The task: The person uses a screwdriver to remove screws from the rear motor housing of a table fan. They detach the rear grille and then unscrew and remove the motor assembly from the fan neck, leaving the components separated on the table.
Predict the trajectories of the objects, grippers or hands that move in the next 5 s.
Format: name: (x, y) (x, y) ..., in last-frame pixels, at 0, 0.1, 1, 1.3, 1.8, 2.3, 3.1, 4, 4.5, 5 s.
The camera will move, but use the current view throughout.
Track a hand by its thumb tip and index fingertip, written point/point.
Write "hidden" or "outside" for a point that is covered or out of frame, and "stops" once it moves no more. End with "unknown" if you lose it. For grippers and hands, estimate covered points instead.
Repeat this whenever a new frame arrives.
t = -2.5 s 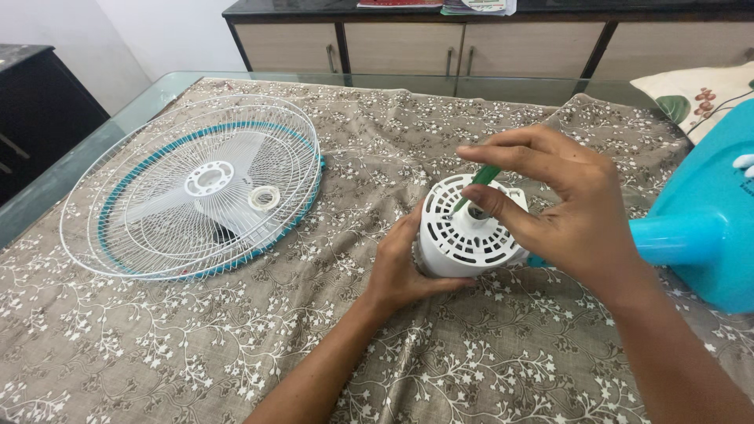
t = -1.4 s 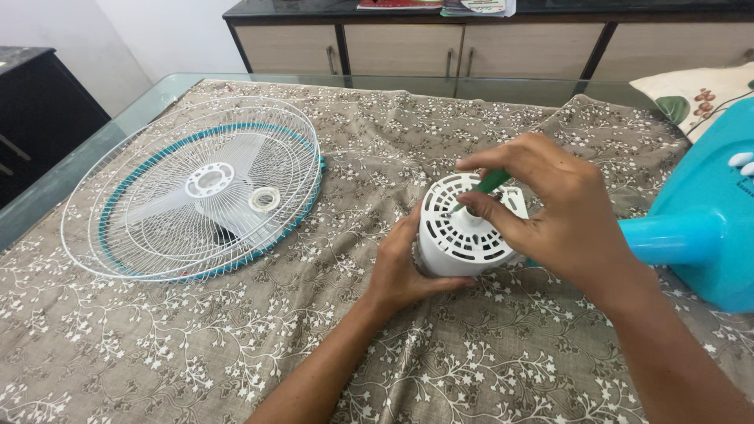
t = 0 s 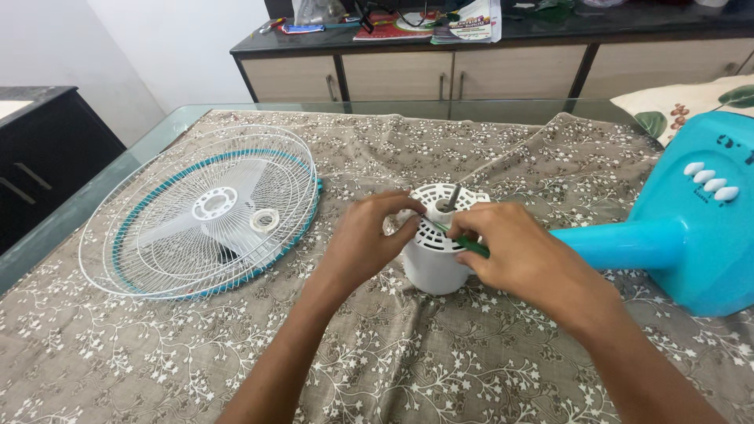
green screwdriver: (462, 240) (466, 241) (495, 255) (495, 255) (493, 257) (490, 254) (491, 253) (539, 189) (498, 209) (495, 208)
left hand: (414, 224)/(419, 215) (420, 220)/(422, 210) (407, 214)/(419, 206) (420, 213)/(418, 213) (420, 216)/(407, 210) (376, 196)/(369, 196) (325, 245)/(322, 241) (469, 282)/(411, 197) (463, 289)/(409, 202) (462, 288)/(413, 207)
right hand: (457, 260)/(450, 235) (460, 259)/(453, 233) (489, 272)/(475, 245) (486, 273)/(473, 246) (484, 277)/(471, 249) (485, 273)/(474, 247) (477, 272)/(475, 252) (515, 199)/(519, 182) (482, 221)/(485, 199) (482, 219)/(488, 206)

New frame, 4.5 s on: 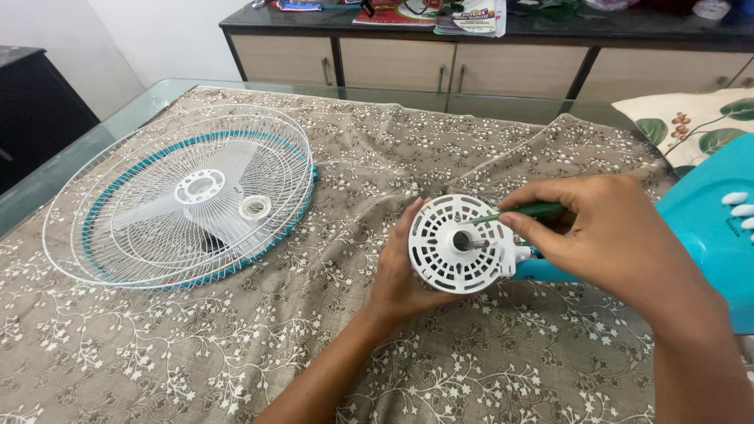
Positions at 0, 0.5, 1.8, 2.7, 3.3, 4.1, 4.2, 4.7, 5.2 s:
green screwdriver: (522, 213) (517, 212) (510, 225) (486, 226) (477, 228) (492, 224) (495, 228) (523, 248) (507, 257)
table fan body with white motor and turquoise stand: (459, 244) (461, 246) (461, 249) (465, 251) (464, 252) (465, 258) (466, 260) (459, 246) (456, 232)
small metal screw: (457, 218) (457, 218) (451, 226) (457, 234) (454, 239) (459, 241) (461, 242) hidden hidden
left hand: (472, 294)/(421, 199) (472, 293)/(426, 205) (470, 299)/(426, 211) (475, 303)/(426, 212) (475, 306)/(428, 216) (469, 309)/(429, 218) (467, 309)/(431, 219) (451, 288)/(435, 219) (439, 279)/(437, 220)
right hand: (505, 225)/(507, 201) (502, 223)/(508, 209) (499, 242)/(497, 216) (485, 236)/(489, 225) (510, 247)/(479, 228) (510, 233)/(493, 214) (514, 239)/(503, 221) (511, 259)/(503, 241) (469, 267)/(483, 257)

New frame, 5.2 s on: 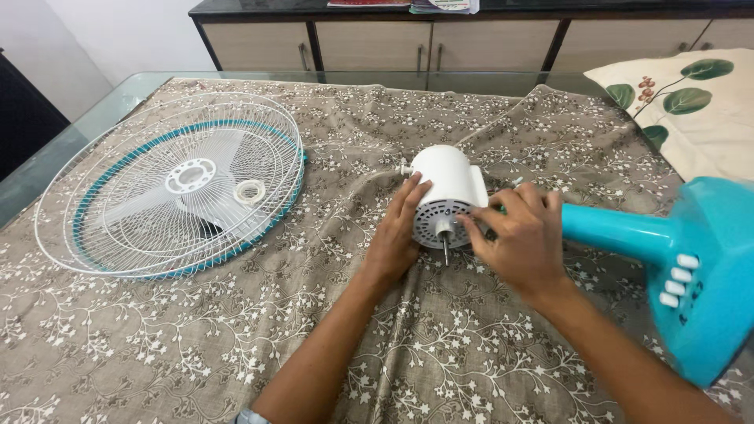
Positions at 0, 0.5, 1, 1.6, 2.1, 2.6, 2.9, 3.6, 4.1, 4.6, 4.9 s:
green screwdriver: (497, 211) (490, 218) (485, 218) (479, 218) (491, 228) (503, 238) (506, 236) hidden hidden (518, 217) (542, 221)
left hand: (434, 241)/(429, 184) (414, 232)/(433, 191) (440, 221)/(439, 195) (442, 224)/(441, 197) (441, 225)/(441, 197) (438, 307)/(435, 297) (433, 310)/(434, 306) (317, 201)/(315, 197) (312, 202)/(310, 200) (348, 195)/(344, 197) (417, 236)/(405, 203)
right hand: (463, 223)/(475, 213) (465, 227)/(482, 220) (460, 221)/(483, 221) (457, 223)/(477, 214) (463, 235)/(483, 231) (483, 228)/(495, 239) (486, 228)/(497, 238) (488, 219)/(493, 237) (496, 217)/(502, 235) (499, 219)/(515, 226) (538, 222)/(549, 220)

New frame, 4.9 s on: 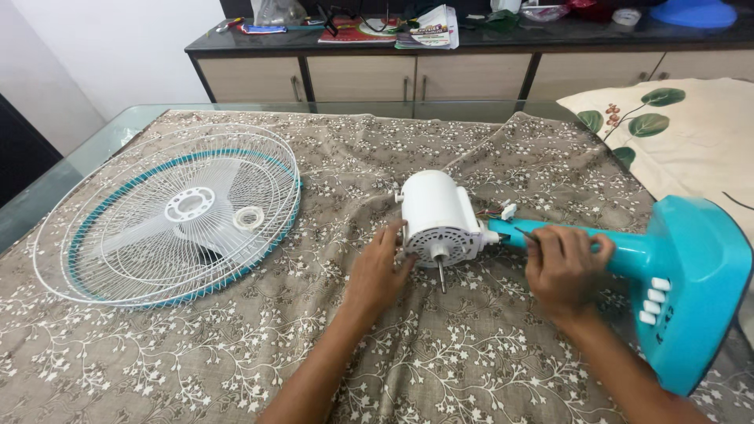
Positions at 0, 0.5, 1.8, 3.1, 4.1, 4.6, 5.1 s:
green screwdriver: (533, 238) (555, 219) (505, 205) (474, 213) (487, 212) (491, 188) (447, 195)
left hand: (417, 256)/(405, 225) (417, 260)/(407, 221) (452, 251)/(439, 210) (461, 240)/(456, 216) (461, 245)/(453, 212) (452, 238)/(427, 214) (451, 239)/(419, 209)
right hand: (529, 239)/(539, 236) (556, 223)/(559, 216) (495, 211)/(503, 200) (460, 185)/(451, 180) (487, 212)/(466, 197) (486, 186)/(480, 167) (445, 190)/(433, 187)

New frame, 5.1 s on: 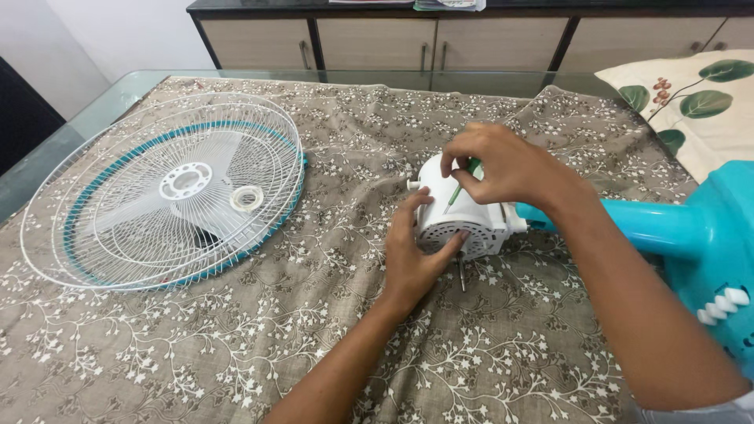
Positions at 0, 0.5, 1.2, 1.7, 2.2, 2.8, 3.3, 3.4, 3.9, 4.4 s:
green screwdriver: (463, 183) (439, 185) (469, 182) (524, 257) (530, 255) (536, 252) (530, 250) (538, 250) (530, 237) (518, 249)
table fan body with white motor and turquoise stand: (459, 208) (457, 215) (460, 209) (464, 213) (463, 209) (483, 213) (477, 210) (480, 204) (480, 191) (482, 189)
left hand: (465, 234)/(430, 197) (463, 233)/(425, 193) (466, 241)/(432, 196) (458, 235)/(429, 234) (456, 228)/(423, 213) (488, 248)/(438, 191) (476, 247)/(433, 177) (480, 255)/(430, 183) (481, 231)/(428, 167) (483, 243)/(429, 167)
right hand: (462, 177)/(448, 173) (438, 193)/(427, 196) (464, 163)/(454, 158) (493, 243)/(516, 238) (481, 260)/(504, 234) (519, 233)/(523, 211) (508, 240)/(519, 208) (514, 235)/(528, 198) (519, 237)/(529, 224) (500, 247)/(509, 240)

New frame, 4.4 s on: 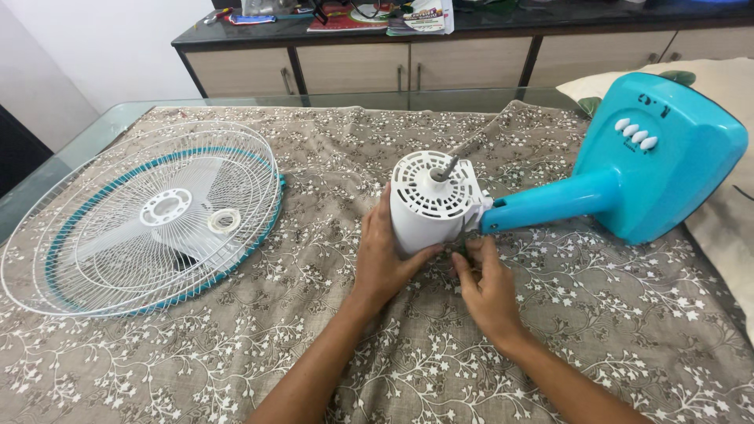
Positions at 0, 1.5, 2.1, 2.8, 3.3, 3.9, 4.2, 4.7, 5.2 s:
green screwdriver: (474, 257) (484, 250) (488, 242) (468, 247) (470, 242) (475, 239) (486, 236) (486, 234) (444, 263)
right hand: (456, 256)/(465, 249) (474, 240)/(477, 241) (477, 235)/(484, 237) (454, 250)/(461, 250) (461, 244)/(464, 241) (467, 238)/(468, 238) (481, 234)/(482, 244) (475, 233)/(480, 239) (432, 264)/(441, 259)

